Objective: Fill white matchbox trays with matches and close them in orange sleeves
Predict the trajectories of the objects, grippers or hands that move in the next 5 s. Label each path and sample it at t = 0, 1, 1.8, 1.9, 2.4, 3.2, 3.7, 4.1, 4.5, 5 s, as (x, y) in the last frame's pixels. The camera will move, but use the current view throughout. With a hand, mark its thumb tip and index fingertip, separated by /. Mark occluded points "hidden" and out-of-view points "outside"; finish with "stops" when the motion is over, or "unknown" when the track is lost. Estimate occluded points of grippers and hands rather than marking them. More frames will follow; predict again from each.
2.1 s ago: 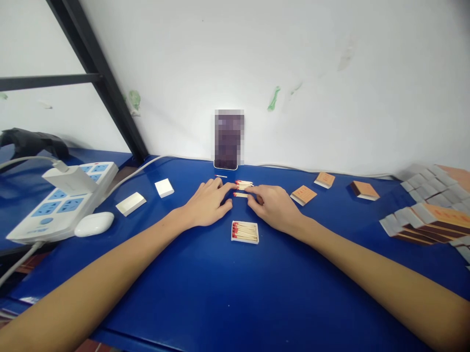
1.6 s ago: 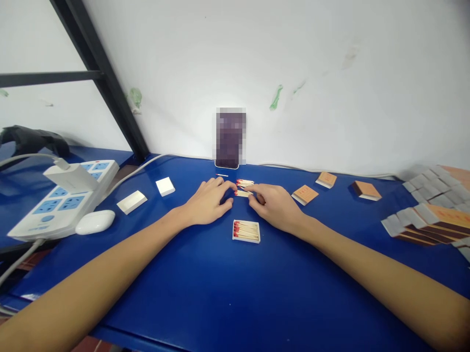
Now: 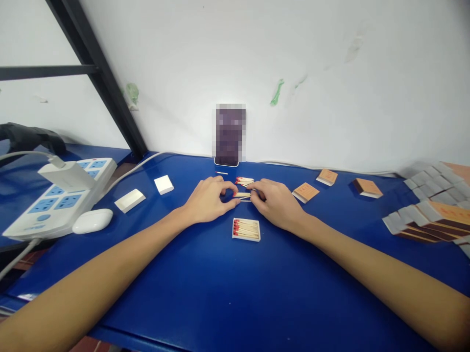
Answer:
white matchbox tray: (246, 230) (246, 230) (246, 230) (246, 230) (246, 230) (248, 225) (253, 225) (255, 223) (259, 223) (256, 220)
bunch of red-tipped matches: (242, 196) (241, 197) (241, 202) (242, 204) (246, 225) (248, 222) hidden hidden hidden hidden
left hand: (241, 200)/(237, 195) (238, 197)/(239, 193) (238, 202)/(233, 205) (238, 205)/(232, 209) (244, 226)/(241, 224) (245, 235)/(248, 216) (248, 231)/(259, 221) (251, 230)/(249, 218) (250, 226)/(251, 227) (252, 228)/(254, 215)
right hand: (254, 192)/(246, 190) (250, 199)/(248, 200) (248, 205)/(250, 207) (250, 209)/(251, 211) (254, 225)/(264, 233) (253, 219)/(256, 223) (259, 222)/(258, 220) (257, 217)/(257, 220) (256, 217)/(259, 219) (270, 207)/(267, 204)

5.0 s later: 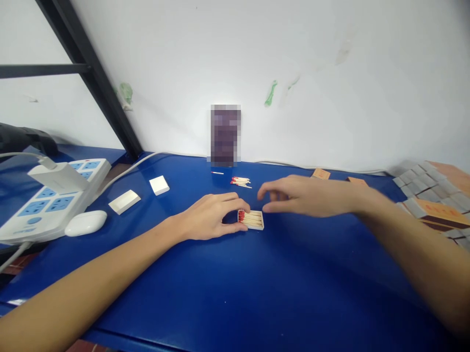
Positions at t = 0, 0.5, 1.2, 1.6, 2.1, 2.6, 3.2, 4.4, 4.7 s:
white matchbox tray: (250, 219) (247, 209) (240, 204) (241, 205) (245, 210) (233, 219) hidden hidden hidden
orange matchbox sleeve: (292, 196) (289, 200) (263, 201) (263, 203) (267, 208) (248, 216) (249, 227) (375, 244) (401, 248)
white matchbox tray: (159, 185) (159, 185) (159, 185) (159, 185) (159, 185) (159, 185) (159, 185) (158, 183) (194, 192)
left hand: (247, 227)/(248, 214) (243, 217)/(245, 204) (241, 218)/(240, 202) (240, 219)/(244, 208) (242, 223)/(246, 200) (246, 239)/(242, 207) (242, 249)/(233, 214) (164, 190)/(159, 180) (194, 204)/(196, 189)
right hand: (264, 206)/(262, 203) (299, 206)/(297, 202) (271, 212)/(265, 202) (270, 213)/(261, 201) (274, 219)/(269, 208) (256, 227)/(250, 218) (258, 235)/(251, 227) (300, 168)/(311, 167) (286, 184)/(287, 176)

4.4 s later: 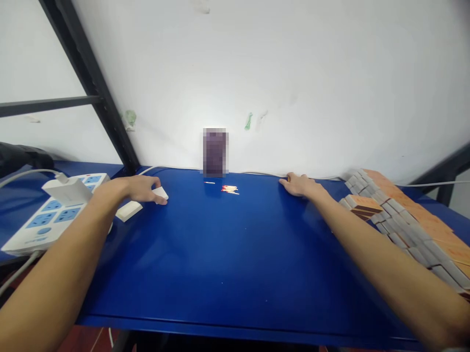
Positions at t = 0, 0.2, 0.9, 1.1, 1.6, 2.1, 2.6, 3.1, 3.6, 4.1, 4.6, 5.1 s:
orange matchbox sleeve: (327, 230) (346, 231) stops
white matchbox tray: (160, 194) (193, 200) (238, 246) (237, 249) stops
bunch of red-tipped matches: (230, 189) (230, 189) (225, 191) (227, 202) (230, 208) (232, 207) (232, 207) (234, 206) (233, 208) stops
left hand: (166, 200)/(159, 192) (194, 209)/(194, 197) (228, 254)/(242, 234) (221, 255)/(245, 237) (219, 210)/(220, 213) (224, 212)/(223, 213) (226, 211)/(224, 212) (224, 211)/(227, 210) (225, 211)/(229, 212) (225, 211)/(228, 214) (225, 209)/(228, 210) (223, 209)/(228, 209)
right hand: (277, 178)/(286, 177) (267, 191)/(268, 184) (230, 194)/(223, 191) (234, 204)/(225, 203) (239, 210)/(236, 212) (241, 212)/(239, 216) (239, 214)/(237, 217) (238, 216)/(238, 220) (240, 210)/(239, 214) stops

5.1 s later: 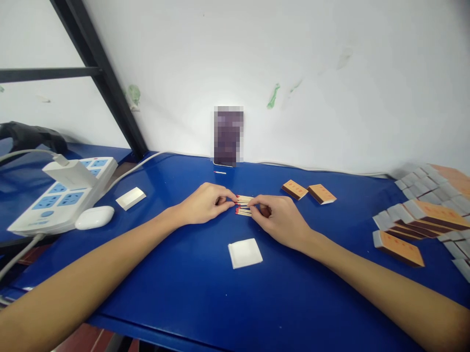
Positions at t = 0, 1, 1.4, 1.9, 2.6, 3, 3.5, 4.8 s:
left hand: (232, 203)/(238, 203) (232, 201)/(238, 201) (231, 202)/(238, 203) (233, 203)/(238, 201) (231, 202)/(236, 201) (233, 200)/(239, 196) (249, 213)/(245, 199) (246, 211)/(238, 208)
right hand: (253, 208)/(250, 212) (254, 207)/(246, 205) (254, 207)/(247, 205) (253, 209)/(247, 211) (253, 208)/(246, 205) (253, 206)/(246, 196) (249, 208)/(244, 201) (247, 210)/(247, 215)

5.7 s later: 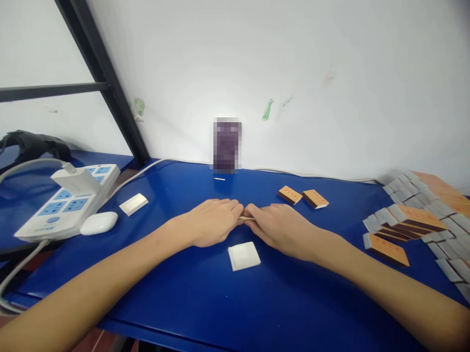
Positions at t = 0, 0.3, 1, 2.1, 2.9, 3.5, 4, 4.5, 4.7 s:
white matchbox tray: (244, 256) (244, 256) (244, 256) (247, 255) (249, 235) (246, 222) (249, 231) (246, 234) hidden
orange matchbox sleeve: (290, 195) (290, 195) (290, 195) (290, 195) (284, 195) (270, 219) (271, 228) (266, 233) (260, 239)
bunch of red-tipped matches: (245, 218) (250, 241) (242, 256) (245, 252) (249, 234) (246, 223) (248, 232) (246, 233) hidden
left hand: (241, 222)/(234, 224) (248, 247)/(235, 253) (235, 263)/(225, 261) (240, 262)/(229, 257) (239, 241)/(235, 237) (241, 233)/(246, 219) (244, 243)/(248, 233) (252, 249)/(247, 231) (257, 263)/(236, 230)
right hand: (248, 221)/(256, 225) (251, 246)/(266, 253) (248, 257)/(270, 269) (257, 255)/(272, 273) (282, 195)/(284, 192) (276, 228)/(265, 217) (275, 238)/(266, 224) (272, 244)/(264, 232) (264, 251)/(262, 241)

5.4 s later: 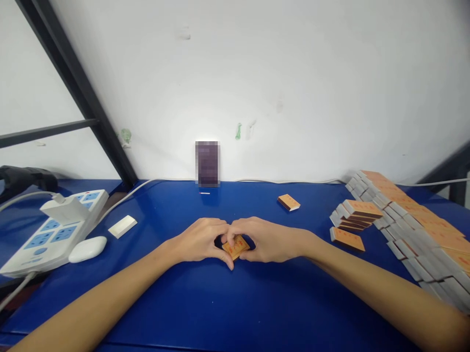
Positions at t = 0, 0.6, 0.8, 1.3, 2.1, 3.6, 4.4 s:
orange matchbox sleeve: (236, 247) (184, 199) (179, 197) (248, 200) (288, 186) stops
white matchbox tray: (123, 226) (123, 226) (123, 226) (123, 226) (123, 226) (208, 217) hidden
orange matchbox sleeve: (288, 202) (280, 219) (276, 229) (265, 252) (238, 227) (233, 220) (222, 226)
left hand: (236, 271)/(225, 246) (183, 206)/(186, 196) (176, 202)/(179, 192) (244, 206)/(250, 194) (114, 239)/(120, 218) (209, 225)/(208, 216) (223, 237)/(222, 221)
right hand: (242, 259)/(233, 251) (255, 200)/(260, 197) (273, 197)/(278, 191) (280, 261)/(257, 246) (239, 234)/(234, 227) (228, 227)/(226, 214) (222, 237)/(217, 216)

